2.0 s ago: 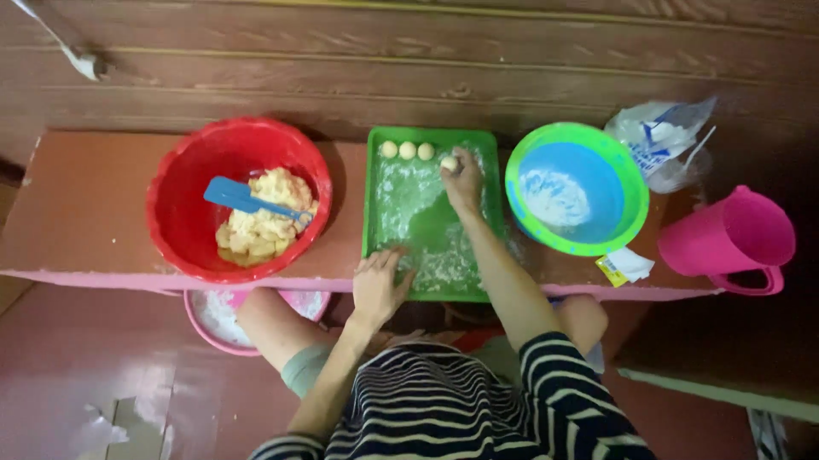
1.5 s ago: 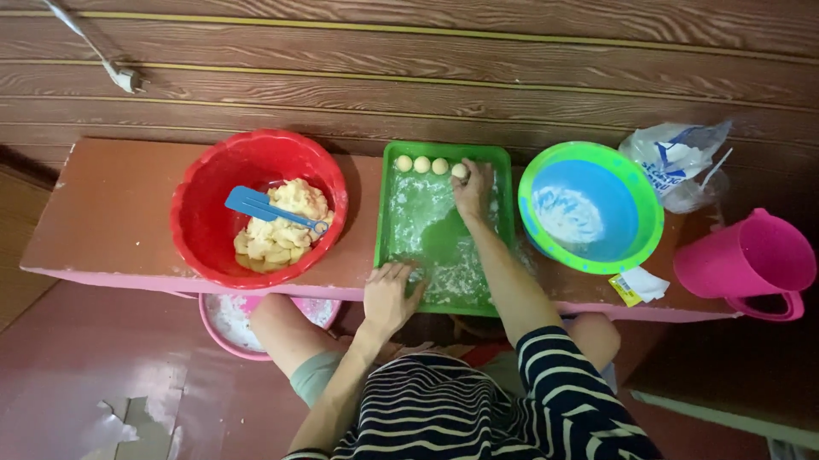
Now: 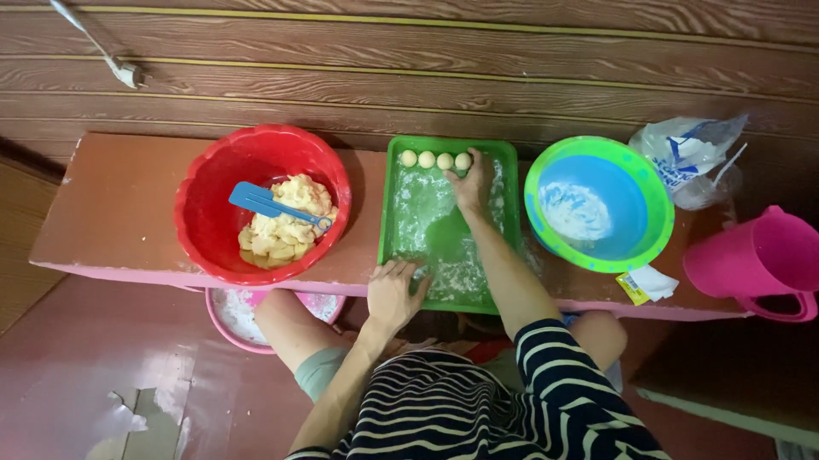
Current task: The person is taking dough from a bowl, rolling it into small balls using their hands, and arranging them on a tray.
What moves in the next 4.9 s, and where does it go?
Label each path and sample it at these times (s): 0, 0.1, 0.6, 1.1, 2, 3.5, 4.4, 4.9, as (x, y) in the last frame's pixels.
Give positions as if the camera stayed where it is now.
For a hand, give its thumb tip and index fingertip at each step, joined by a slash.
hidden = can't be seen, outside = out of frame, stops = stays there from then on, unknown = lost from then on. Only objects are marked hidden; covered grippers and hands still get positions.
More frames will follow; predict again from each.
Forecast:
blue spatula: (275, 207) (275, 207) (275, 207) (275, 207) (259, 204) (272, 165) (290, 127) (288, 131)
left hand: (430, 279)/(418, 274) (428, 278)/(420, 272) (428, 281)/(421, 271) (430, 280)/(418, 277) (264, 238)/(246, 217) (291, 240)/(268, 227) (319, 210)/(298, 184) (302, 230)/(295, 219)
right hand: (445, 173)/(472, 150) (445, 172)/(471, 150) (452, 173)/(472, 151) (456, 169)/(473, 151) (278, 206)/(263, 183) (315, 186)/(294, 172) (316, 157)/(321, 155) (313, 157)/(317, 149)

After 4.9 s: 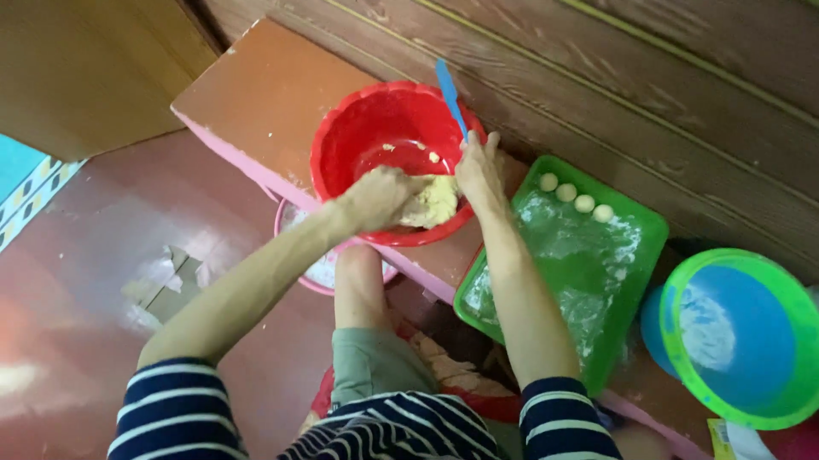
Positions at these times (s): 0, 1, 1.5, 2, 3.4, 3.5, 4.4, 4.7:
large lump of yellow dough: (429, 202) (423, 197) (413, 168) (403, 191) (412, 176) (394, 173) (396, 196) (410, 193)
left hand: (421, 210)/(420, 195) (447, 211)/(447, 167) (419, 166)/(409, 134) (379, 209)/(405, 169) (418, 179)/(400, 137) (410, 190)/(377, 135) (377, 238)/(413, 173) (414, 234)/(414, 165)

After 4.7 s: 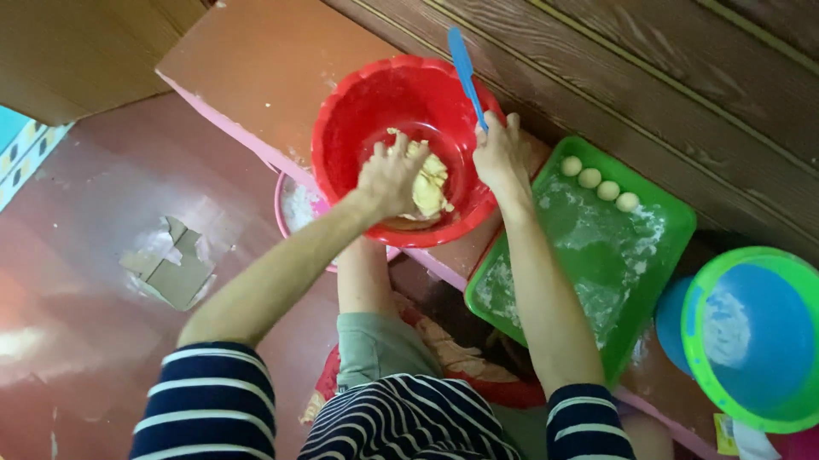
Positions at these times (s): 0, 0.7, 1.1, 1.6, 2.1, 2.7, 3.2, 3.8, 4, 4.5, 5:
blue spatula: (468, 80) (469, 92) (463, 92) (465, 94) (469, 90) (464, 88) (465, 87) (463, 88) (462, 91) (456, 92) (454, 96)
large lump of yellow dough: (422, 183) (414, 201) (427, 194) (437, 173) (444, 183) (437, 180) (433, 179) (427, 181) (427, 180) (431, 183) (429, 194)
red plastic bowl: (408, 151) (411, 162) (410, 160) (407, 158) (406, 156) (403, 156) (407, 155) (403, 158) (405, 159) (403, 164) (399, 167)
left hand: (424, 223)/(426, 148) (440, 197)/(393, 179) (444, 190)/(419, 154) (460, 222)/(464, 178) (455, 227)/(466, 139) (430, 177)/(431, 145) (402, 174)/(415, 138) (380, 206)/(395, 137) (386, 201)/(402, 143) (429, 188)/(406, 156) (467, 226)/(463, 160)
right hand: (481, 129)/(482, 123) (485, 140)/(487, 127) (485, 140)/(485, 124) (480, 144)/(484, 123) (485, 136)/(484, 128) (475, 144)/(482, 126) (479, 133)/(484, 120) (479, 136)/(482, 123) (479, 141)/(481, 126) (474, 137)/(476, 131) (472, 136)/(475, 125)

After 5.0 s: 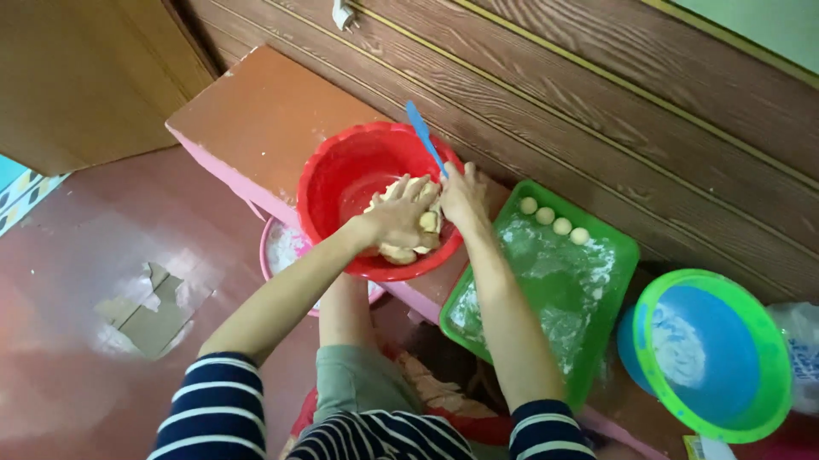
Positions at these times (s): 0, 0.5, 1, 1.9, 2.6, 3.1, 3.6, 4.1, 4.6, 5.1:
blue spatula: (427, 141) (433, 135) (431, 134) (435, 133) (432, 138) (424, 159) (418, 174) (422, 215) (407, 195) (402, 203)
large lump of yellow dough: (407, 220) (415, 218) (413, 211) (418, 209) (407, 224) (408, 223) (409, 236) (409, 232) (405, 228) (405, 225)
left hand: (441, 247)/(436, 192) (439, 213)/(432, 186) (422, 243)/(425, 224) (419, 208)/(417, 186) (404, 253)/(388, 198) (392, 219)/(383, 201) (400, 201)/(399, 192) (399, 209)/(391, 197) (395, 209)/(389, 199) (390, 201)/(386, 195)
right hand: (444, 173)/(446, 165) (447, 174)/(450, 163) (446, 172)/(449, 161) (448, 170)/(451, 163) (445, 177)/(449, 164) (440, 204)/(436, 171) (439, 204)/(435, 178) (435, 251)/(436, 230) (418, 247)/(422, 205) (413, 242)/(414, 210)

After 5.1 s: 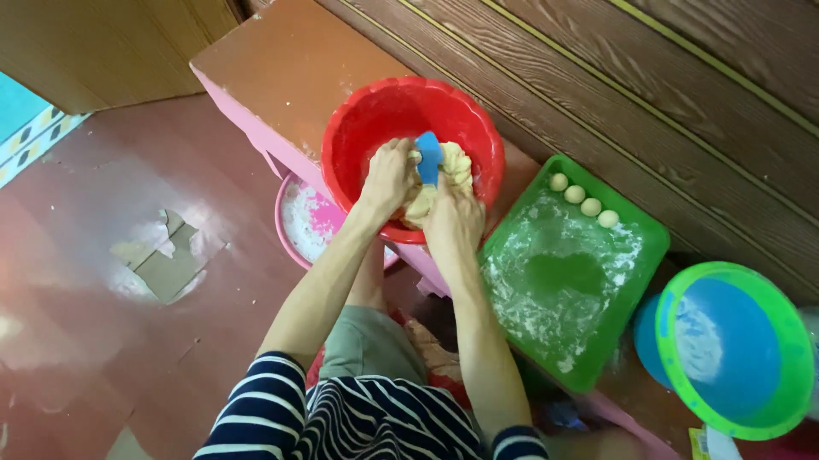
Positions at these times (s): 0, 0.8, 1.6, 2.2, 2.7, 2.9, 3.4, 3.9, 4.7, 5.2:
blue spatula: (429, 164) (425, 163) (418, 183) (405, 169) (401, 174) (416, 189) (430, 143) (424, 154) (443, 165) (443, 165)
small piece of dough: hidden hidden hidden (388, 156) (383, 150) (373, 139) (378, 149) (450, 203) (572, 295) (573, 283)
left hand: (415, 163)/(411, 156) (412, 144)/(426, 143) (400, 171)/(401, 163) (398, 158)/(403, 150) (395, 151)/(397, 136) (396, 164)/(379, 113) (386, 147)/(395, 138) (374, 141)/(364, 184) (580, 303)/(600, 259) (579, 289)/(588, 283)
right hand: (436, 206)/(440, 173) (428, 193)/(429, 177) (430, 213)/(431, 194) (411, 195)/(413, 173) (409, 188)/(405, 187) (433, 220)/(428, 205) (446, 176)/(444, 160) (450, 163)/(464, 141) (580, 275)/(551, 295) (592, 280)/(567, 272)

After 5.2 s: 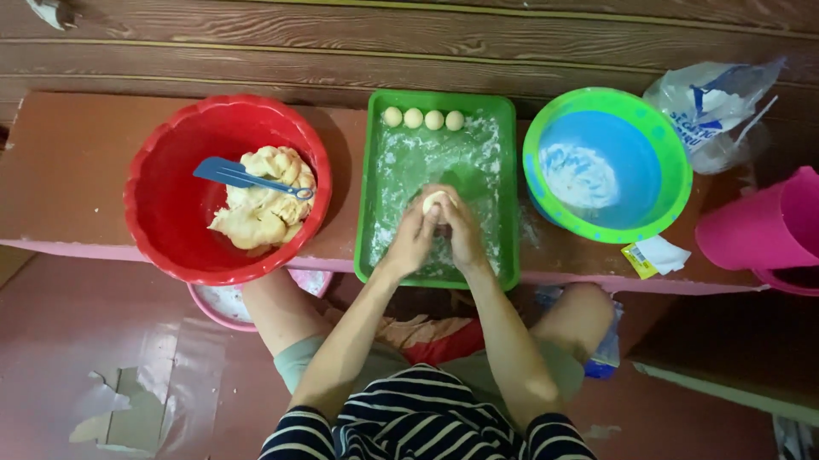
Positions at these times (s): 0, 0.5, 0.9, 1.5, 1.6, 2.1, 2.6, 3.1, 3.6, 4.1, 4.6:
small piece of dough: (435, 204) (406, 199) (405, 194) (402, 189) (411, 187) (397, 195) (440, 201) (448, 203) (428, 198) (450, 206) (454, 201)
left hand: (443, 207)/(452, 194) (403, 187)/(410, 178) (404, 184)/(418, 195) (407, 180)/(413, 175) (427, 195)/(418, 165) (399, 185)/(417, 198) (397, 214)/(444, 178) (430, 200)/(434, 187) (428, 199)/(418, 181) (441, 205)/(437, 188) (426, 194)/(427, 188)
right hand: (444, 194)/(425, 199) (447, 197)/(439, 180) (450, 197)/(437, 185) (448, 196)/(438, 183) (451, 195)/(440, 183) (432, 202)/(423, 201) (423, 203)/(431, 206) (444, 207)/(438, 193) (416, 205)/(414, 188) (453, 203)/(437, 204) (458, 202)/(452, 180)

